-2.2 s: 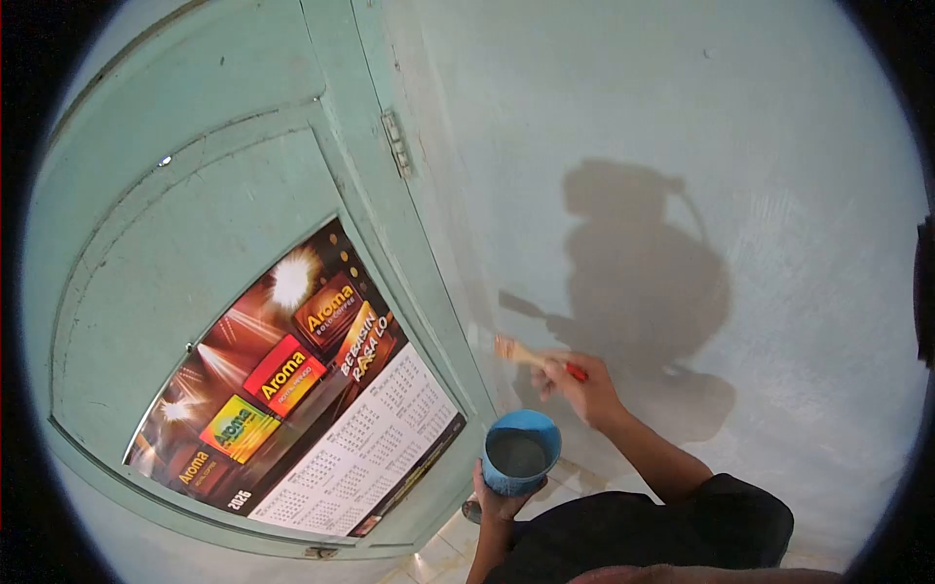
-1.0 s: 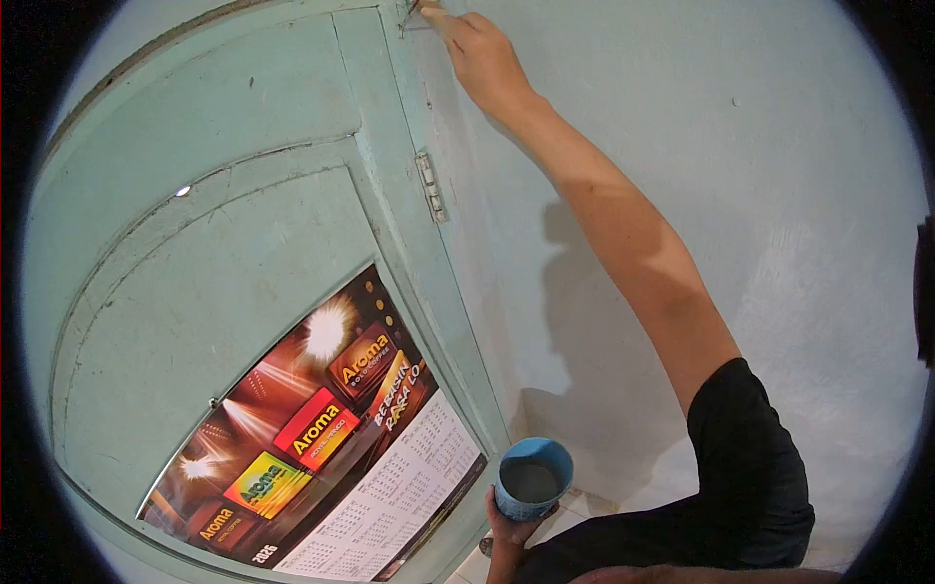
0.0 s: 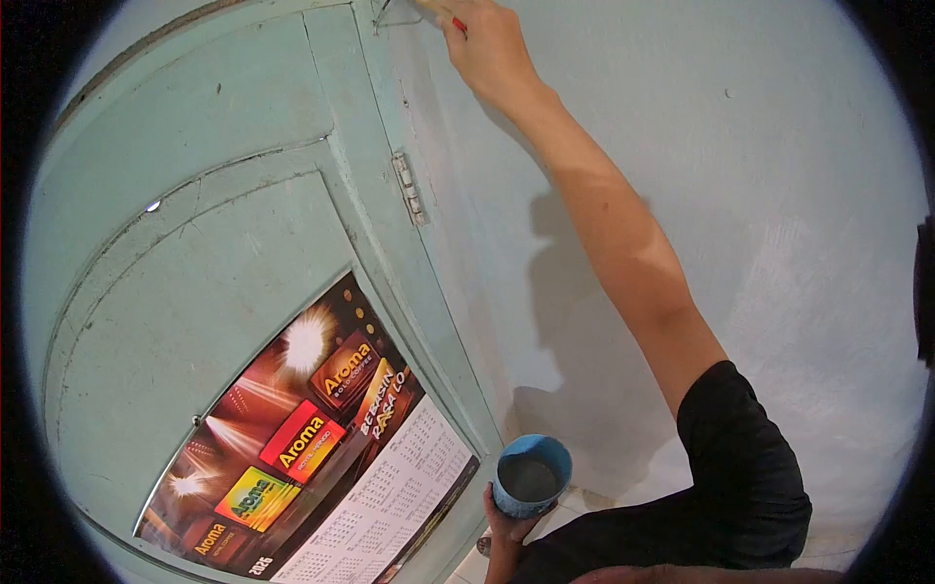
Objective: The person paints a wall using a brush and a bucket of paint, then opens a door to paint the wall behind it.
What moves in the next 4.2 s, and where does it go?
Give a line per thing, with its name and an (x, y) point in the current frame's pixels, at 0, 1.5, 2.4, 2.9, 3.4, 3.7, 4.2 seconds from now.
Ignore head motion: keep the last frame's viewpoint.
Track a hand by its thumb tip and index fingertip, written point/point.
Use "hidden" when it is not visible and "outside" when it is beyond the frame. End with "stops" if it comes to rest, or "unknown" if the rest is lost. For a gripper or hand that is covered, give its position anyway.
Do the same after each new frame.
wooden paintbrush with red handle tip: (437, 10) hidden (484, 257) (432, 49) (439, 86) (443, 109) (505, 326)
right hand: (452, 22)/(426, 2) outside (505, 253)/(484, 254) (456, 43)/(448, 38) outside (475, 132)/(439, 103) (530, 344)/(518, 328)

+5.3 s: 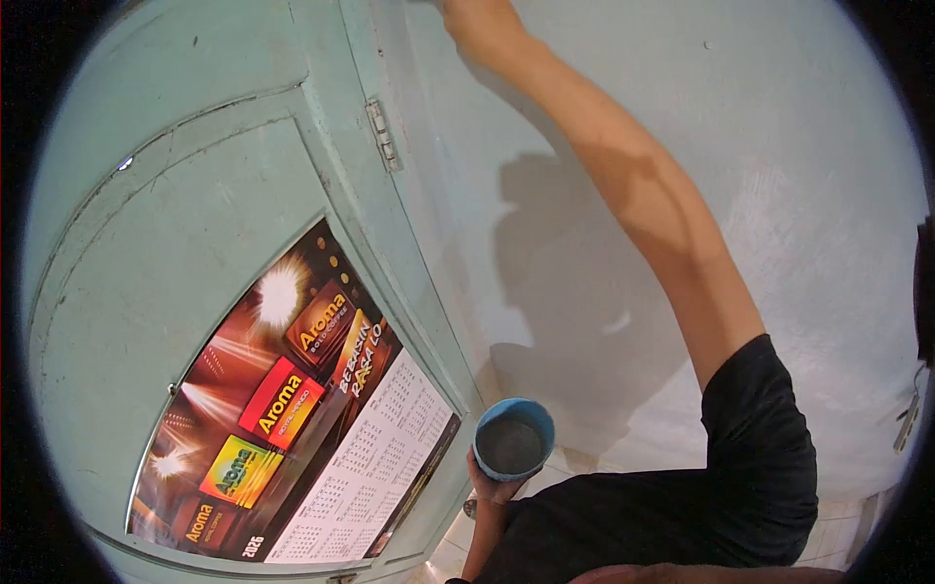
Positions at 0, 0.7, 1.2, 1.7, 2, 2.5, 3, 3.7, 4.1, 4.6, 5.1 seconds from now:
wooden paintbrush with red handle tip: hidden (486, 282) (421, 48) (424, 56) (426, 61) (479, 287) (497, 340) (466, 198) (486, 325) (484, 298) (452, 208)
small blue paint bucket: (513, 439) (506, 448) (500, 448) (496, 448) (497, 450) (502, 452) (490, 459) (492, 455) (478, 466) stops
left hand: (468, 448)/(503, 426) (469, 458)/(499, 435) (459, 461)/(489, 435) (455, 462)/(483, 438) (456, 463)/(486, 439) (468, 463)/(498, 440) (457, 468)/(486, 446) (460, 463)/(483, 444) (448, 475)/(468, 453) (447, 482)/(456, 455) (446, 475)/(464, 455)
right hand: (425, 1)/outside (506, 288)/(481, 277) (419, 67)/(438, 35) outside (455, 86)/(418, 57) (499, 316)/(493, 297) (503, 338)/(511, 346) (478, 209)/(476, 237) (490, 330)/(492, 343) (489, 298)/(494, 313) (457, 222)/(454, 240)

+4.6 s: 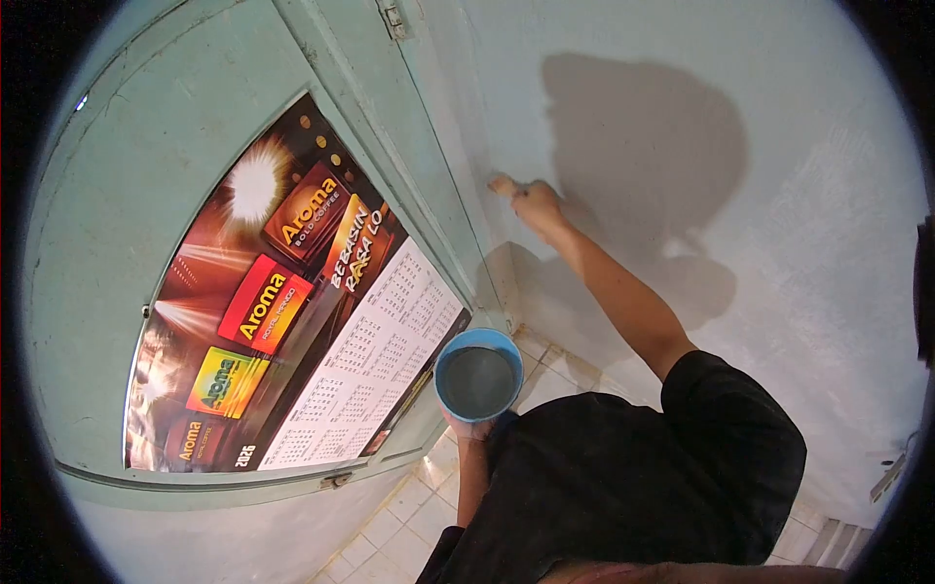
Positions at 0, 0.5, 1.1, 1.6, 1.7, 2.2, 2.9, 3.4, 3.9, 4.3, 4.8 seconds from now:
wooden paintbrush with red handle tip: (507, 188) (474, 83) (520, 265) (512, 202) (507, 203) (520, 272) (506, 217) (516, 275) (524, 268) (524, 359) (524, 368)
small blue paint bucket: (478, 375) (483, 370) (472, 383) (467, 395) (469, 395) (468, 407) (463, 400) (463, 403) (490, 384) (506, 381) (512, 385)
left hand: (444, 389)/(458, 358) (446, 379)/(467, 358) (439, 387)/(456, 362) (437, 404)/(461, 378) (439, 404)/(464, 377) (426, 410)/(449, 383) (424, 407)/(443, 379) (428, 406)/(446, 377) (441, 409)/(465, 377) (453, 405)/(477, 374) (461, 403)/(482, 372)
right hand: (513, 188)/(517, 206) (479, 100)/(475, 120) (525, 268)/(534, 277) (522, 207)/(520, 226) (517, 209)/(515, 230) (519, 271)/(530, 279) (508, 226)/(507, 240) (517, 276)/(529, 288) (541, 261)/(547, 276) (533, 349)/(546, 340) (525, 365)/(531, 357)

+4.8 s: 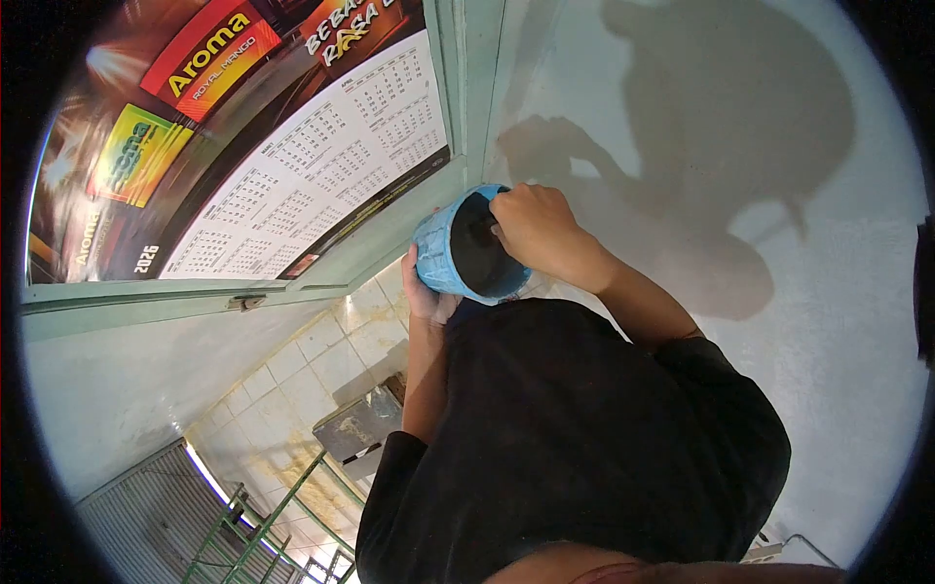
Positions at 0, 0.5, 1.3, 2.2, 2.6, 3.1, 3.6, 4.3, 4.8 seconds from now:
wooden paintbrush with red handle tip: (497, 229) (504, 226) (531, 253) (527, 236) (535, 234) (532, 232) (559, 226) (517, 172) (518, 142)
small blue paint bucket: (472, 245) (478, 248) (486, 264) (488, 256) (487, 255) (483, 256) (487, 253) (429, 258) (424, 237)
left hand: (406, 244)/(444, 217) (408, 246)/(446, 222) (421, 268)/(459, 245) (421, 259)/(462, 236) (422, 257)/(466, 237) (421, 260)/(462, 242) (428, 251)/(472, 236) (386, 220)/(418, 202) (388, 213)/(421, 198)
right hand: (499, 226)/(510, 220) (509, 230)/(528, 230) (532, 259)/(537, 247) (533, 229)/(551, 220) (543, 221)/(558, 217) (578, 220)/(560, 225) (581, 254)/(564, 249) (516, 175)/(513, 185) (519, 149)/(513, 155)

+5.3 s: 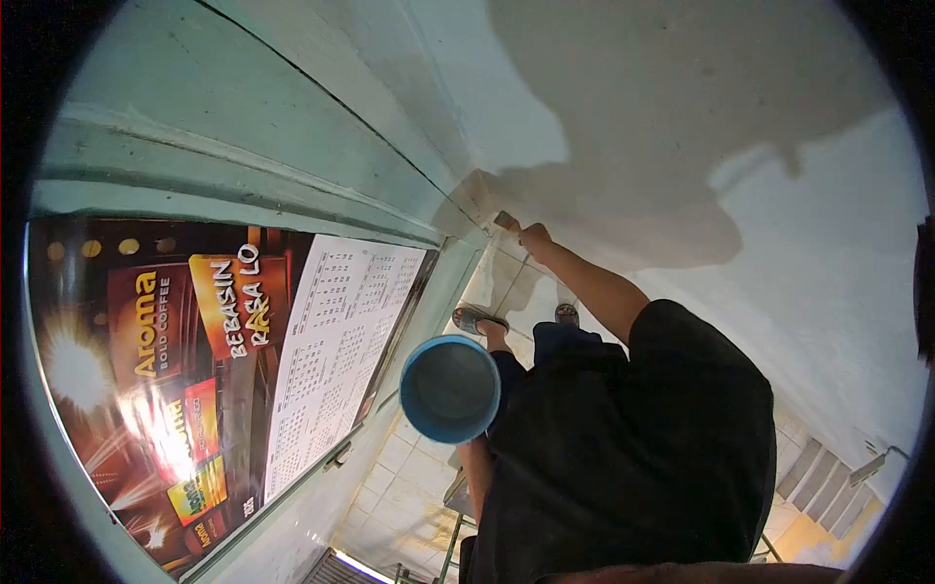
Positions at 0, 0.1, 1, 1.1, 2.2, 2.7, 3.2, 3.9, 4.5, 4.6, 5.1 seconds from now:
wooden paintbrush with red handle tip: (510, 223) (505, 221) (507, 200) (513, 228) (475, 153) (465, 63) (479, 165) (498, 217) (489, 185) (493, 186) (498, 210)
left hand: (423, 379)/(444, 348) (421, 376)/(440, 346) (423, 393)/(446, 362) (416, 391)/(438, 359) (478, 395)/(458, 343) (490, 399)/(447, 356) unknown
right hand: (513, 232)/(518, 240) (506, 224)/(512, 234) (517, 213)/(516, 224) (510, 226)/(515, 239) (487, 165)/(476, 170) (480, 115)/(463, 110) (485, 198)/(488, 173) (491, 214)/(506, 220) (495, 193)/(497, 204) (500, 196)/(499, 210) (491, 215)/(506, 224)

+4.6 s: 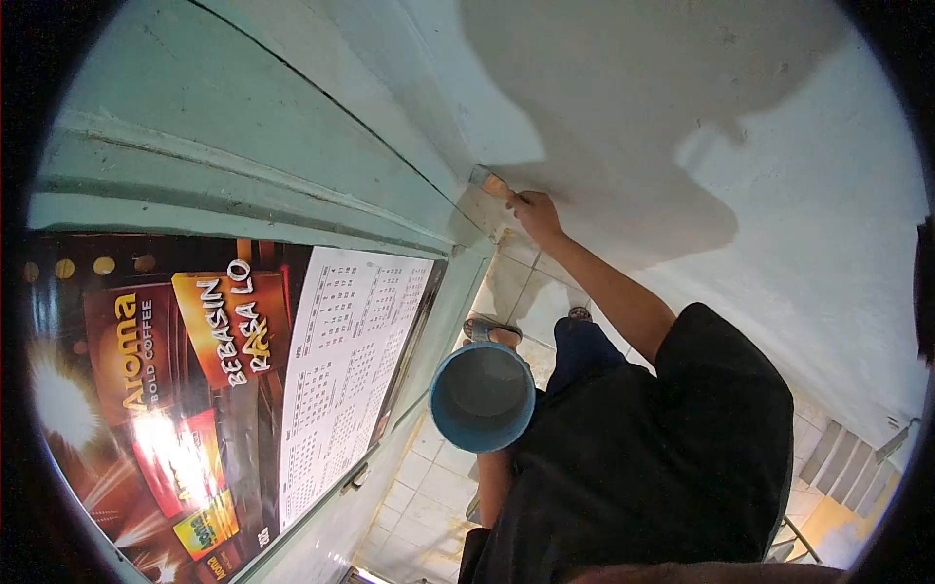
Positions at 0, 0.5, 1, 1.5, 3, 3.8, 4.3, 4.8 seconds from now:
wooden paintbrush with red handle tip: (498, 188) (502, 215) (507, 209) (499, 215) (534, 99) hidden hidden hidden
small blue paint bucket: (482, 397) (472, 407) (459, 400) (462, 410) (486, 392) (442, 379) (410, 380) hidden
left hand: (474, 393)/(495, 360) (457, 377)/(482, 355) (446, 376)/(473, 350) (448, 375)/(485, 361) (446, 409)/(471, 373) (373, 367)/(433, 348) (398, 435)/(426, 334) unknown
right hand: (506, 198)/(506, 213) (496, 221)/(512, 229) (516, 223)/(517, 223) (498, 225)/(506, 229) (573, 157)/(558, 110) unknown

